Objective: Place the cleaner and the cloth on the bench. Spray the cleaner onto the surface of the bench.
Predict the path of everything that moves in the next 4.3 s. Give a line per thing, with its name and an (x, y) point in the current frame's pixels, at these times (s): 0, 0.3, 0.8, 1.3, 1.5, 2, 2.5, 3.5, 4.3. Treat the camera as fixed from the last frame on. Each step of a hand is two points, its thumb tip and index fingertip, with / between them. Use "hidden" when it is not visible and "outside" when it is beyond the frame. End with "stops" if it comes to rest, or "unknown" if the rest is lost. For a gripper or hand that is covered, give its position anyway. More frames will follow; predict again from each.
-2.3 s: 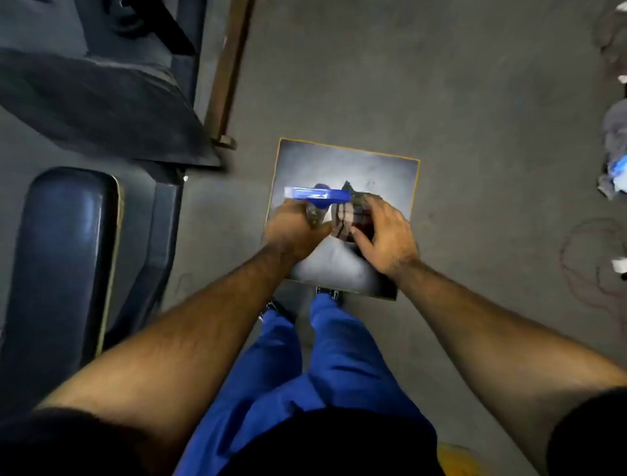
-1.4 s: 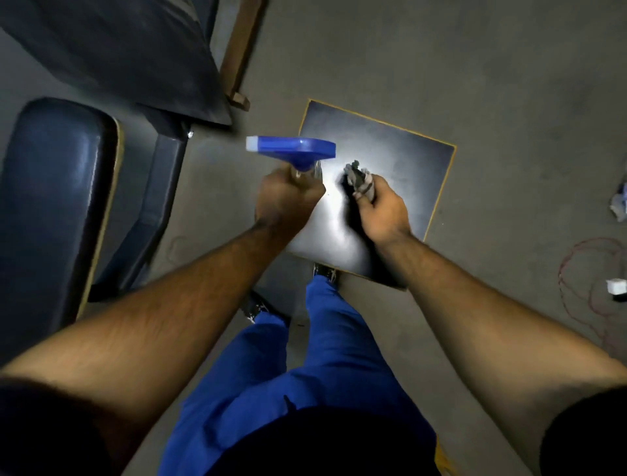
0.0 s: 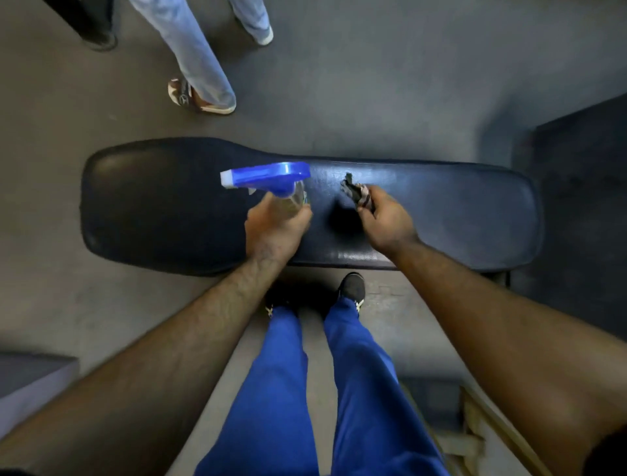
cleaner spray bottle with blue trigger head: (284, 191) (286, 194) (295, 196) (290, 194) (267, 195) (202, 197) (156, 204) (203, 207) (281, 242)
folded plaid cloth: (358, 192) (340, 194) (337, 206) (343, 209) stops
left hand: (308, 205)/(291, 203) (304, 202)/(288, 208) (310, 209)/(293, 211) (296, 207)/(278, 195) (267, 208)/(248, 189) (167, 205)/(148, 190) (134, 197)/(103, 190) (186, 199)/(158, 190) (242, 209)/(217, 192)
right hand: (361, 207)/(358, 194) (337, 214)/(343, 190) (328, 209)/(342, 183) (279, 199)/(273, 160) (246, 199)/(242, 162) (160, 178)/(165, 171) (96, 176)/(106, 174) (145, 173)/(161, 171) (238, 198)/(245, 193)

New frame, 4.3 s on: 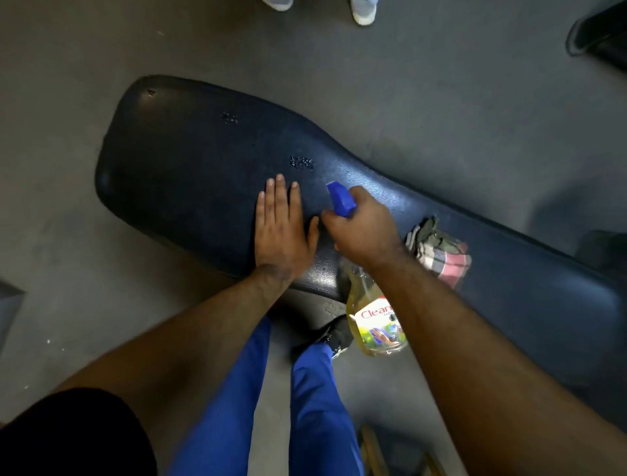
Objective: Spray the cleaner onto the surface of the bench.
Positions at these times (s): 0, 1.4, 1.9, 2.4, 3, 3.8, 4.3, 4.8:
cleaner spray bottle with blue trigger head: (366, 290) (321, 367) (290, 330) (244, 332) (193, 240) (184, 279) (172, 280) (271, 280)
left hand: (314, 219)/(289, 185) (255, 229)/(240, 197) (214, 205)/(190, 174) (156, 189)/(131, 159) (132, 178)/(112, 151) (120, 201)/(96, 175) (122, 207)/(97, 176) (237, 306)/(247, 290)
right hand: (328, 211)/(341, 209) (296, 288)/(307, 294) (254, 250)/(271, 261) (205, 264)/(217, 271) (131, 153)/(142, 166) (109, 200)/(121, 202) (112, 214)/(120, 218) (223, 274)/(222, 249)

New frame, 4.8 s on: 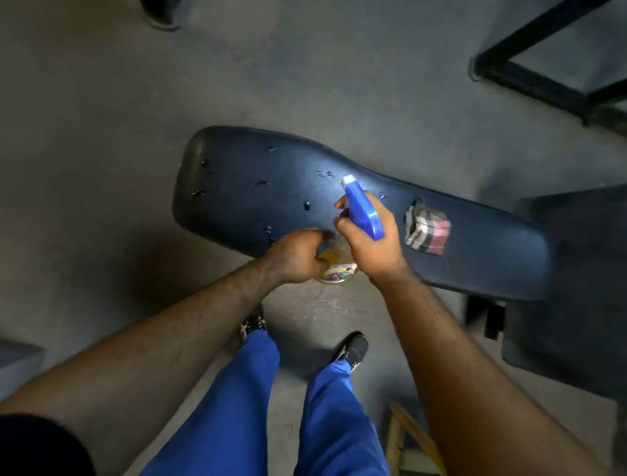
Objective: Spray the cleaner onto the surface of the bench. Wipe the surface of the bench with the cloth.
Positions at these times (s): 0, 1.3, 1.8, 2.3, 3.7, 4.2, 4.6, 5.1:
cleaner spray bottle with blue trigger head: (345, 240) (496, 231) (494, 244) stops
folded plaid cloth: (427, 229) (427, 229) (427, 229) (428, 227) (389, 189) (373, 222) (388, 225) (331, 241)
left hand: (326, 262)/(326, 253) (525, 244)/(509, 240) (494, 258)/(477, 240) (413, 233)/(407, 222) (337, 208)/(335, 188) (336, 207)/(335, 188) (336, 207)/(337, 188) (295, 206)/(295, 188)
right hand: (340, 225)/(336, 212) (545, 234)/(555, 217) (523, 266)/(540, 258) (446, 240)/(442, 239) (382, 187)/(387, 170) (369, 223)/(369, 201) (378, 228)/(389, 209) (321, 252)/(323, 229)

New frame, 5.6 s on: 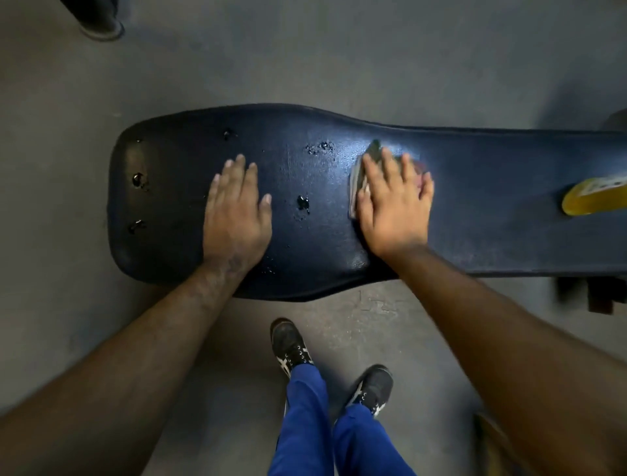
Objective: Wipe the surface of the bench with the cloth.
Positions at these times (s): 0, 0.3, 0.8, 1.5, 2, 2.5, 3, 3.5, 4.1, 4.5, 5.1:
folded plaid cloth: (384, 182) (361, 168) (302, 152) (351, 155) (304, 243) (350, 232) (268, 256) (262, 205) (232, 139) (233, 131) (271, 176)
left hand: (262, 195)/(246, 163) (262, 195)/(246, 165) (260, 194)/(245, 166) (258, 194)/(247, 166) (250, 195)/(248, 170) (210, 219)/(215, 191) (176, 209)/(183, 181) (178, 202)/(168, 169) (180, 203)/(170, 170) (178, 203)/(165, 170) (159, 210)/(145, 170)
right hand: (364, 192)/(369, 158) (342, 180)/(340, 145) (294, 167)/(280, 140) (328, 163)/(325, 133) (294, 267)/(281, 233) (321, 241)/(336, 207) (258, 275)/(251, 238) (231, 218)/(239, 181) (208, 153)/(210, 121) (216, 140)/(210, 112) (242, 193)/(249, 158)

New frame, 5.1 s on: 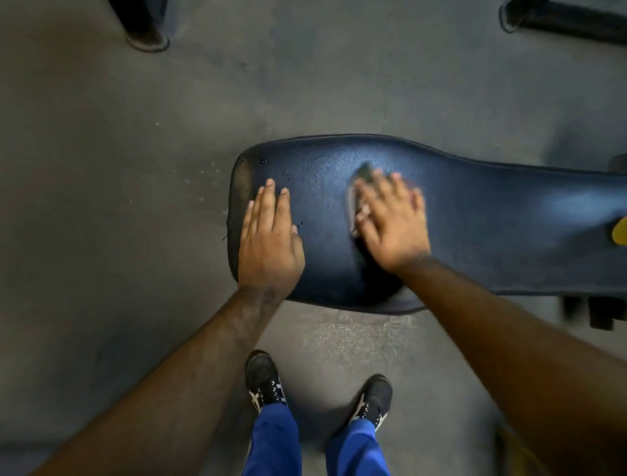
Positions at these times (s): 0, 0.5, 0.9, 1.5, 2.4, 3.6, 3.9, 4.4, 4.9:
folded plaid cloth: (382, 200) (310, 247) (317, 190) (270, 147) (256, 248) (314, 183) (330, 181) (381, 166) (410, 235)
left hand: (290, 226)/(278, 189) (265, 240)/(251, 210) (264, 242)/(250, 212) (265, 241)/(246, 213) (207, 300)/(201, 267) (300, 234)/(279, 208) (308, 230)/(277, 203) (308, 229)/(277, 202) (335, 243)/(322, 214)
right hand: (362, 214)/(361, 182) (287, 276)/(288, 235) (303, 200)/(294, 170) (258, 157)/(246, 140) (241, 276)/(228, 258) (304, 202)/(287, 176) (321, 204)/(303, 177) (361, 184)/(362, 153) (398, 249)/(388, 218)

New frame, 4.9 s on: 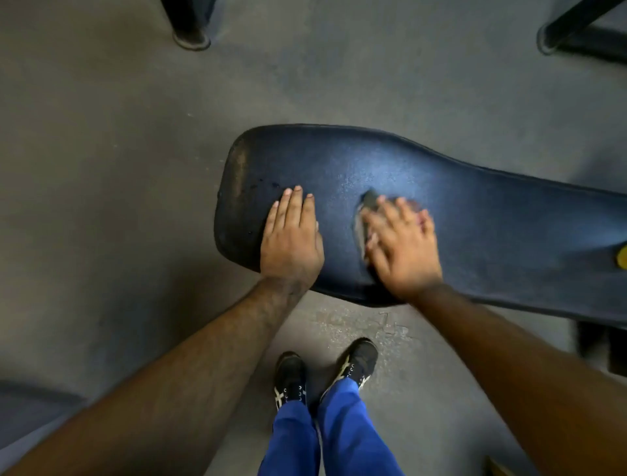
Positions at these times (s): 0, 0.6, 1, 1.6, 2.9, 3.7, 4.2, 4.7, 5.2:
folded plaid cloth: (390, 226) (405, 241) (422, 189) (300, 201) (382, 284) (463, 206) (505, 229) (551, 237) (537, 216)
left hand: (313, 224)/(305, 195) (364, 214)/(356, 188) (357, 212)/(354, 186) (258, 242)/(237, 212) (332, 247)/(330, 219) (444, 240)/(428, 206) (448, 237)/(430, 206) (481, 238)/(471, 210) (485, 239)/(471, 208)
right hand: (375, 238)/(371, 208) (399, 256)/(385, 229) (403, 199)/(405, 171) (291, 211)/(277, 184) (372, 305)/(360, 272) (452, 216)/(441, 190) (483, 243)/(481, 211) (528, 245)/(528, 218) (522, 230)/(517, 199)

